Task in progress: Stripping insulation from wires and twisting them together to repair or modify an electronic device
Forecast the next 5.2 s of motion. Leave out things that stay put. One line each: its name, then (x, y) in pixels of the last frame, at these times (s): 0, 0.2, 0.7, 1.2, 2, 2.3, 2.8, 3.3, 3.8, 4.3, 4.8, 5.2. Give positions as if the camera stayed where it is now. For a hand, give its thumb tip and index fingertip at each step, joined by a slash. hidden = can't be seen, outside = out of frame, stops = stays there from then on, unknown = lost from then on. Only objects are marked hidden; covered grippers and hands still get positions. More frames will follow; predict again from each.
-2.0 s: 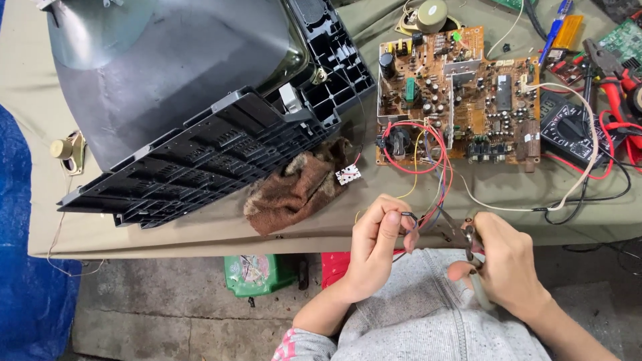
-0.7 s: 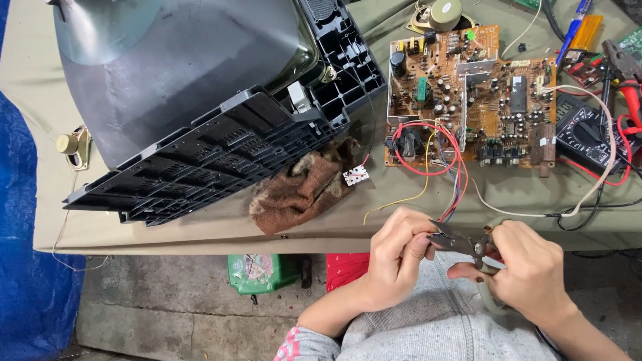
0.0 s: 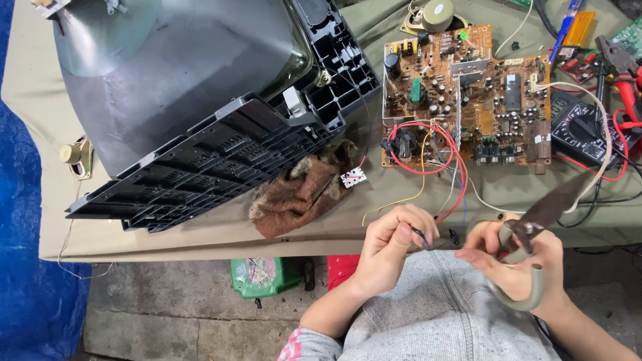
large scissors with grey-green loop handles: (526, 231) (546, 227) (537, 237) (526, 238) (525, 233) (520, 236) (520, 241) (520, 232) (509, 231) (522, 210) (519, 210) (514, 201)
bunch of thin coloured wires: (433, 225) (435, 227) (436, 233) (437, 233) (437, 231) (436, 231) (438, 232) (447, 233) (450, 245) stops
left hand: (409, 225)/(422, 244) (417, 230)/(434, 236) (443, 248)/(442, 238) (437, 246)/(436, 241) (438, 236)/(432, 236) (433, 233)/(429, 236) (434, 233)/(428, 237) (437, 231)/(450, 239) (438, 268)/(440, 260) (440, 255)/(441, 258) (437, 255)/(438, 261) (443, 252)/(441, 259)
right hand: (460, 254)/(496, 256) (452, 263)/(498, 254) (454, 255)/(492, 262) (447, 256)/(491, 263) (454, 252)/(491, 266) (451, 255)/(485, 269) (455, 256)/(486, 268) (461, 252)/(490, 259) (457, 260)/(488, 259) (468, 254)/(500, 249) (466, 261)/(502, 250) (471, 253)/(502, 243)

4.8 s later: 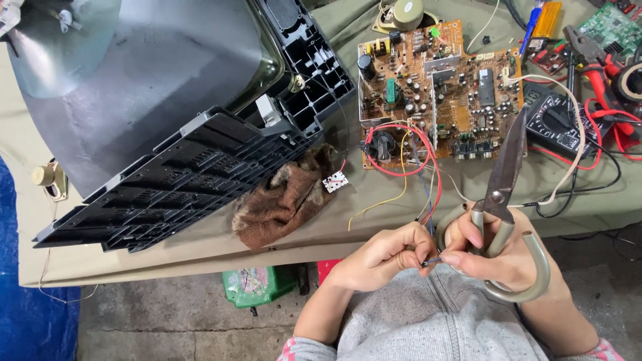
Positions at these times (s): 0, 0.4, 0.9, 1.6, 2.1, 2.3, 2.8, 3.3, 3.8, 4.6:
large scissors with grey-green loop handles: (497, 204) (491, 195) (491, 202) (460, 216) (470, 197) (479, 196) (503, 209) (472, 243) (450, 253) (451, 254)
bunch of thin coloured wires: (431, 241) (433, 240) (432, 238) (431, 234) (437, 233) (437, 234) (442, 226) (414, 223) (410, 227) (409, 228)
left hand: (418, 256)/(420, 262) (424, 253)/(423, 259) (419, 244)/(417, 245) (430, 246)/(428, 245) (431, 247)/(428, 249) (435, 250)/(424, 243) (430, 235)/(434, 232) (390, 224)/(399, 238) (387, 231)/(404, 241) (396, 236)/(407, 245)
right hand: (449, 258)/(483, 245) (453, 251)/(483, 238) (448, 260)/(467, 247) (440, 253)/(462, 250) (444, 246)/(460, 239) (450, 243)/(466, 238) (465, 231)/(485, 230) (474, 268)/(483, 247) (450, 306)/(466, 247) (433, 292)/(473, 249)

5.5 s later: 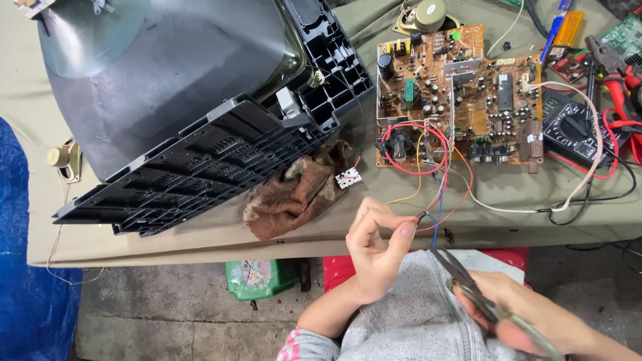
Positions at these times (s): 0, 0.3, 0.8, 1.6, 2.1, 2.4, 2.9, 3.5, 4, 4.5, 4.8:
large scissors with grey-green loop handles: (478, 298) (469, 279) (459, 271) (464, 260) (470, 260) (472, 259) (487, 253) (482, 256) (484, 260) (488, 264) (508, 248)
bunch of thin coloured wires: (425, 215) (425, 215) (425, 217) (446, 222) (451, 226) (449, 217) (441, 213) (442, 215) (445, 220) (452, 225) (452, 224)
left hand: (408, 223)/(410, 225) (415, 226)/(412, 230) (417, 224)/(413, 230) (437, 241)/(438, 233) (437, 240)/(486, 229) (440, 234)/(455, 241) (431, 220)/(439, 233) (435, 221)/(444, 240) (449, 231)/(456, 248) (457, 236)/(464, 251) (448, 230)/(456, 250)
right hand: (531, 326)/(485, 318) (500, 315)/(467, 303) (476, 309)/(461, 297) (484, 306)/(464, 295) (505, 294)/(465, 298) (499, 289)/(467, 298) (513, 280)/(478, 298) (512, 290)/(476, 270) (514, 293)/(459, 264) (487, 279)/(484, 278) (515, 264)/(500, 277)

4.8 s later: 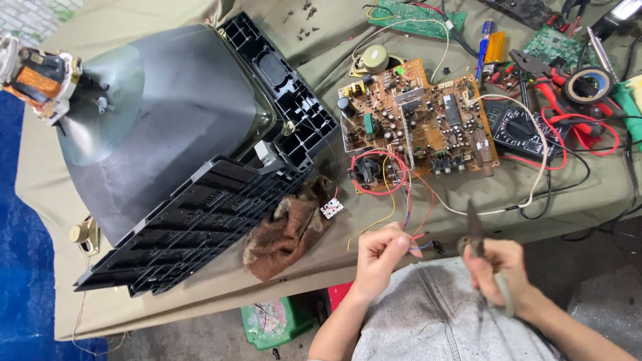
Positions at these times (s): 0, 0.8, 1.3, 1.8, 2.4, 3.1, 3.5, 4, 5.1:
large scissors with grey-green loop handles: (478, 246) (526, 75) (526, 75) (526, 75) (526, 75) hidden hidden hidden (517, 93)
bunch of thin coloured wires: (409, 231) (415, 228) (416, 231) (409, 224) (396, 232) (363, 231) (363, 232) (356, 241) (393, 233)
left hand: (406, 237)/(418, 254) (413, 236)/(422, 241) (409, 257)/(417, 280) (402, 246)/(394, 271) (366, 243)/(361, 268) (339, 280)/(352, 299) (356, 275)/(368, 295) (326, 269)/(345, 278) (356, 221)/(374, 208)
right hand: (475, 258)/(472, 274) (451, 228)/(447, 208) (417, 259)/(438, 278) (405, 247)/(425, 270) (433, 235)/(437, 259) (487, 249)/(480, 242) (516, 193)/(498, 200) (431, 257)/(424, 256) (502, 120)/(523, 77)

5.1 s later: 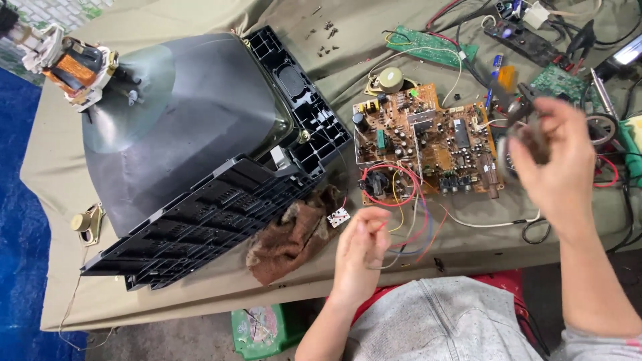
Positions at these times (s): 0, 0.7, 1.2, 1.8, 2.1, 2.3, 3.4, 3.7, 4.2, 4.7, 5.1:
large scissors with grey-green loop handles: (528, 120) (421, 189) (429, 224) (432, 245) (441, 241) (444, 262) (422, 273) (427, 270) (423, 271) stops
bunch of thin coloured wires: (406, 241) (408, 233) (399, 225) (398, 231) (395, 233) (394, 234) (402, 227) (405, 232) (409, 226) (412, 219) (414, 221)
left hand: (371, 226)/(388, 216) (399, 236)/(413, 223) (376, 243)/(395, 243) (389, 254)/(408, 257) (355, 252)/(389, 231) (370, 232)/(385, 218) (395, 268)/(408, 248) (405, 265)/(411, 259) (401, 251)/(413, 243) (398, 259)/(413, 238) (400, 256)/(412, 243)
right hand: (513, 144)/(535, 106) (428, 221)/(440, 181) (467, 235)/(476, 236) (438, 242)/(425, 214) (438, 250)/(440, 211) (444, 294)/(430, 226) (415, 293)/(415, 238) (418, 289)/(418, 239) (414, 290)/(419, 231) (414, 285)/(419, 227) (411, 284)/(418, 230)

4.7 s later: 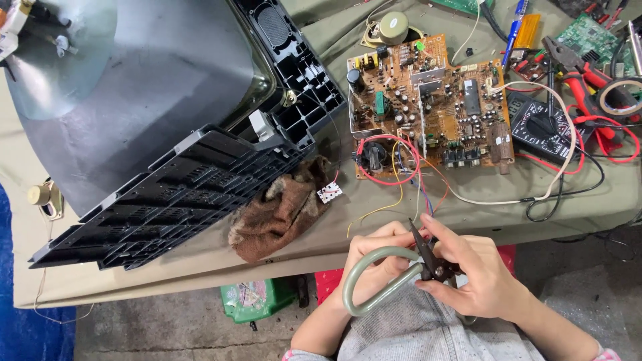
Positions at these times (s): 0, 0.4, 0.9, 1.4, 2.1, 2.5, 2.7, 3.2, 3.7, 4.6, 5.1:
large scissors with grey-green loop handles: (432, 269) (431, 267) (432, 258) (429, 264) (431, 259) stops
bunch of thin coloured wires: (422, 211) (424, 212) (426, 202) (426, 206) (430, 203) (429, 203) (429, 203) (426, 202) (432, 201) (431, 200) (427, 204)
left hand: (406, 260)/(422, 232) (406, 254)/(420, 237) (407, 244)/(418, 224) (404, 251)/(418, 236) (408, 244)/(419, 235) (409, 240)/(419, 236) (409, 242)/(420, 229) (406, 237)/(413, 242) (407, 239)/(420, 229) (407, 237)/(415, 236) (407, 239)/(411, 248)
right hand: (419, 284)/(429, 218) (416, 282)/(427, 221) (417, 273)/(434, 210) (413, 278)/(429, 214) (412, 275)/(427, 214) stops

